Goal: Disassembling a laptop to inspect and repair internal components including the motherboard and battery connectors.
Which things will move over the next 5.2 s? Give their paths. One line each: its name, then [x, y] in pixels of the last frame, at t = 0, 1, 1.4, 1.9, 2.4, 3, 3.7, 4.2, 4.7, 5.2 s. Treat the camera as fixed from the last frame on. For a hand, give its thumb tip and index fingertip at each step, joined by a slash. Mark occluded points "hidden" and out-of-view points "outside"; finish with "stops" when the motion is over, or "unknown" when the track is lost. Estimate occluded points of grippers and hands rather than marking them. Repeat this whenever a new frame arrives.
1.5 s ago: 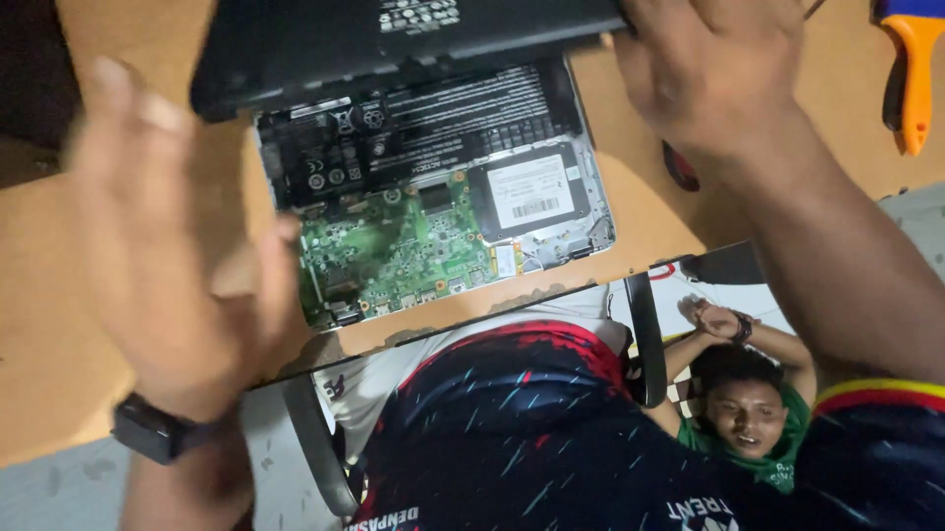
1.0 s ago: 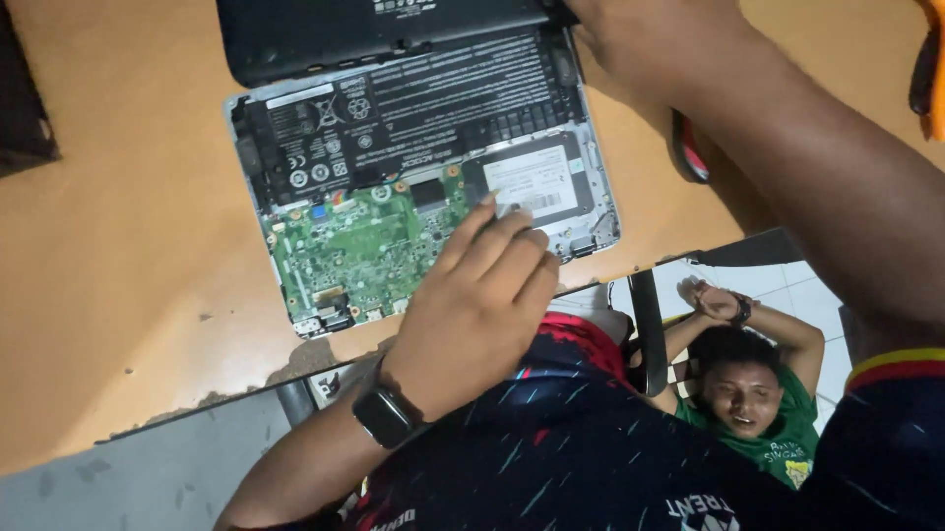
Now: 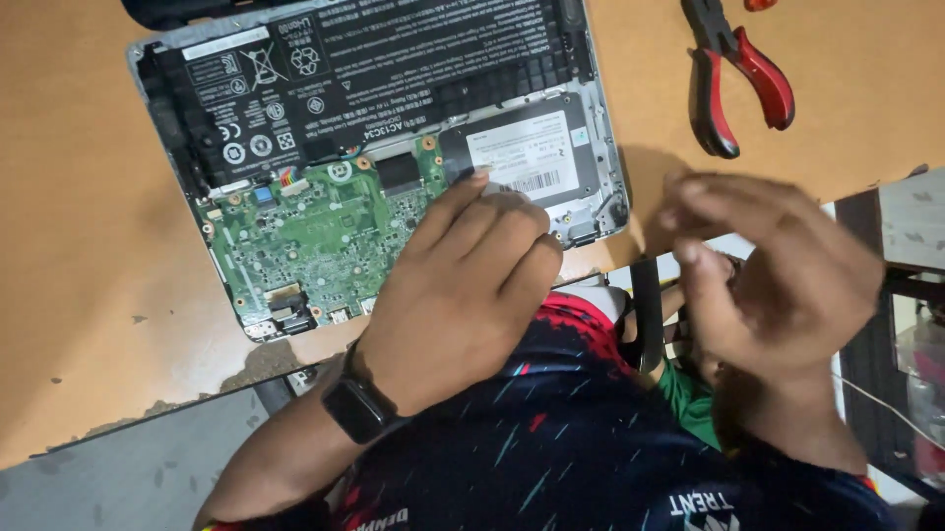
left hand: [533, 245]/[537, 266] [541, 273]/[544, 260] [546, 287]/[562, 249] [462, 298]/[455, 268] [470, 300]/[466, 259] [453, 290]/[455, 264] stops
right hand: [687, 230]/[695, 196] [573, 287]/[579, 250] [573, 281]/[579, 255] [633, 262]/[629, 249] [516, 262]/[518, 233] [505, 268]/[498, 213] [502, 278]/[495, 225] [500, 279]/[500, 229] [505, 279]/[497, 228] [510, 277]/[498, 229]

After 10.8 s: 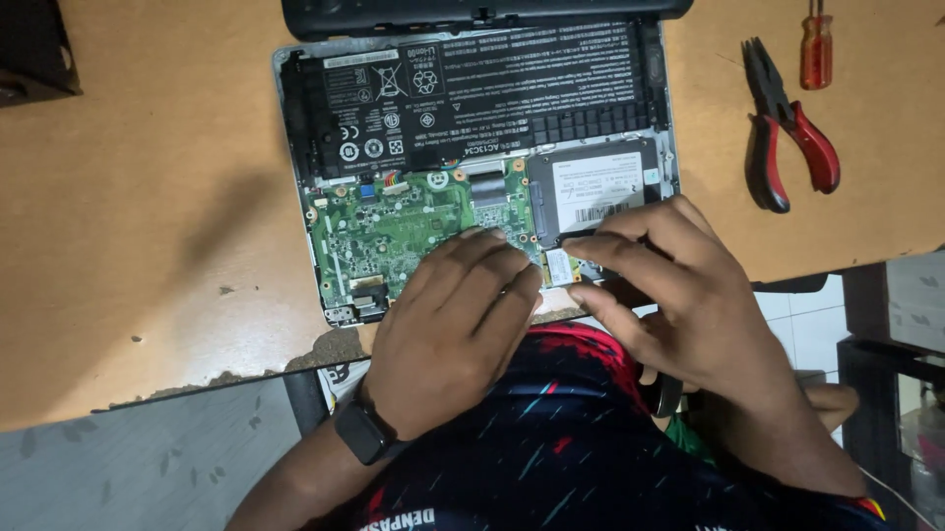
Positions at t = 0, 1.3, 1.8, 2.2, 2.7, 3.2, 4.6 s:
right hand: [572, 293]/[572, 242] [564, 297]/[573, 265] [566, 293]/[575, 267] [565, 294]/[574, 260] [569, 293]/[580, 275] [569, 295]/[577, 276] [572, 294]/[579, 250]

